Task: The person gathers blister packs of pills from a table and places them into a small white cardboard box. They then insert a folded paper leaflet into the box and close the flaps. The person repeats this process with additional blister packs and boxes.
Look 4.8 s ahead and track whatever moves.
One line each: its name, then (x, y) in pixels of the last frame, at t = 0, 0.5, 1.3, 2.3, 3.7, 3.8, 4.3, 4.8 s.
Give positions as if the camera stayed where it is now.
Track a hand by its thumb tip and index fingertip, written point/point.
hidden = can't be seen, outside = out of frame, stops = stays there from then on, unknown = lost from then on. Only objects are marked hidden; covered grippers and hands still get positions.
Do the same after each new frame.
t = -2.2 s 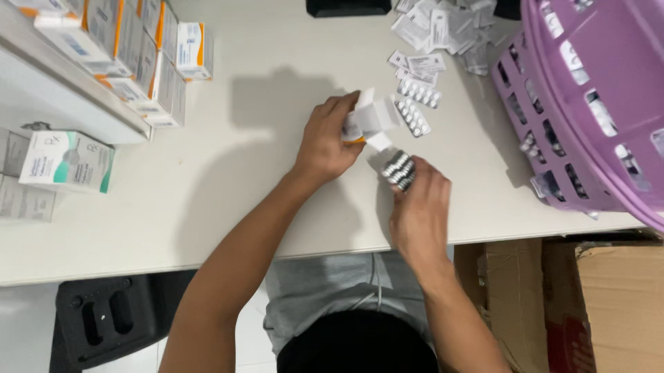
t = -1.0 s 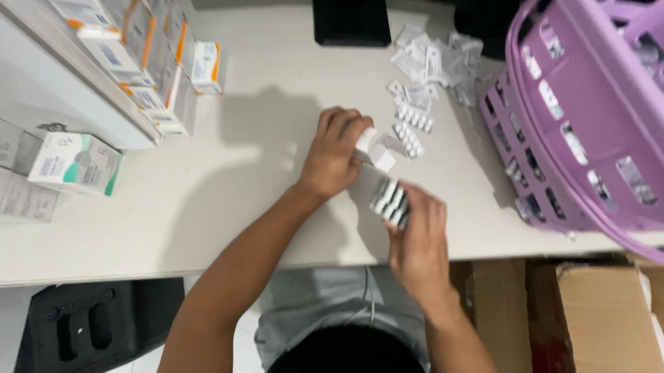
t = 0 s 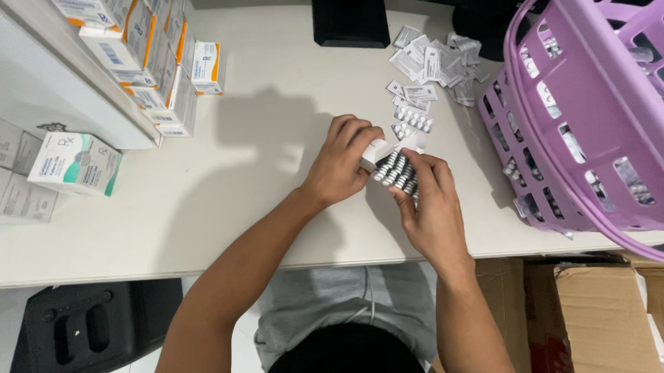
small white and orange cardboard box: (375, 154) (375, 154) (376, 156) (376, 155) (356, 174) (357, 176) (341, 149) (340, 176)
stack of silver pill blister packs: (397, 173) (399, 172) (404, 175) (396, 171) (395, 169) (396, 170) (374, 133) (382, 175)
left hand: (369, 166)/(380, 136) (367, 167)/(382, 134) (370, 167)/(384, 137) (359, 168)/(384, 136) (378, 176)/(373, 161) (380, 175)/(377, 160) (359, 136)/(350, 134) (365, 180)/(358, 167)
right hand: (392, 188)/(406, 150) (393, 187)/(406, 149) (395, 191)/(409, 150) (381, 179)/(407, 144) (388, 188)/(416, 151) (393, 186)/(421, 150) (378, 190)/(413, 145) (385, 179)/(392, 149)

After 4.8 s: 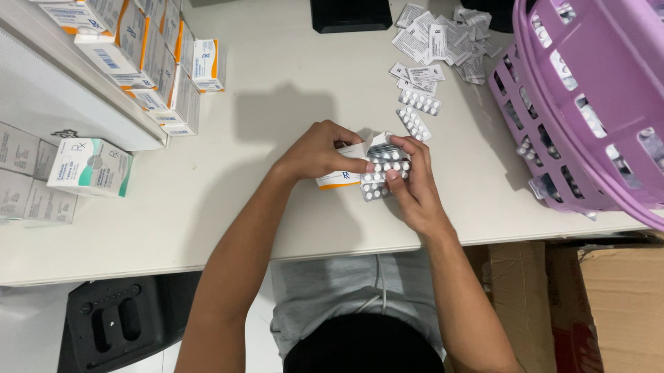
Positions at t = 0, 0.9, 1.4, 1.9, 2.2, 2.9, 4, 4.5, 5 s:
small white and orange cardboard box: (343, 167) (352, 157) (352, 157) (355, 156) (356, 156) (366, 151) (366, 150) (361, 152) (358, 155)
stack of silver pill blister packs: (387, 164) (397, 159) (399, 159) (402, 156) (404, 156) (407, 154) (397, 154) (390, 152) (377, 163)
left hand: (369, 169)/(362, 157) (358, 178)/(371, 138) (352, 178)/(373, 142) (356, 176)/(379, 139) (359, 174)/(378, 137) (385, 166)/(379, 136) (379, 170)/(380, 137) (378, 167)/(382, 142) (369, 174)/(375, 147)
right hand: (390, 167)/(395, 136) (402, 160)/(407, 140) (403, 159)/(410, 139) (406, 160)/(418, 138) (410, 159)/(424, 141) (413, 158)/(427, 140) (393, 171)/(410, 132) (392, 175)/(419, 145) (378, 188)/(389, 157)

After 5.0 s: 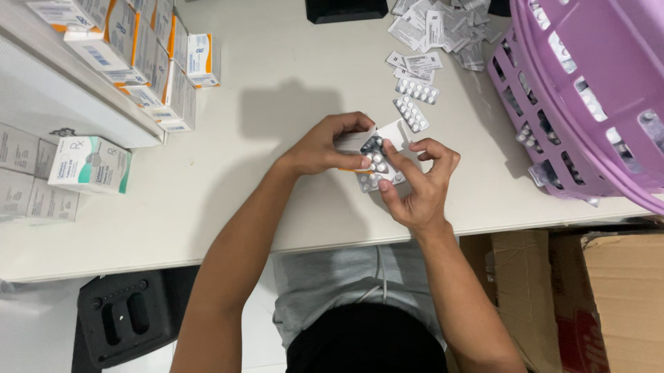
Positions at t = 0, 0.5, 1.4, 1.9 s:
small white and orange cardboard box: (357, 146) (359, 157) (372, 161) (382, 155)
stack of silver pill blister packs: (377, 154) (374, 168) (379, 163) (390, 153)
left hand: (368, 166)/(375, 138) (361, 181)/(373, 147) (375, 159)/(378, 145) (386, 150)/(389, 130)
right hand: (378, 180)/(389, 148) (369, 187)/(387, 165) (392, 162)/(412, 138) (388, 161)/(397, 137)

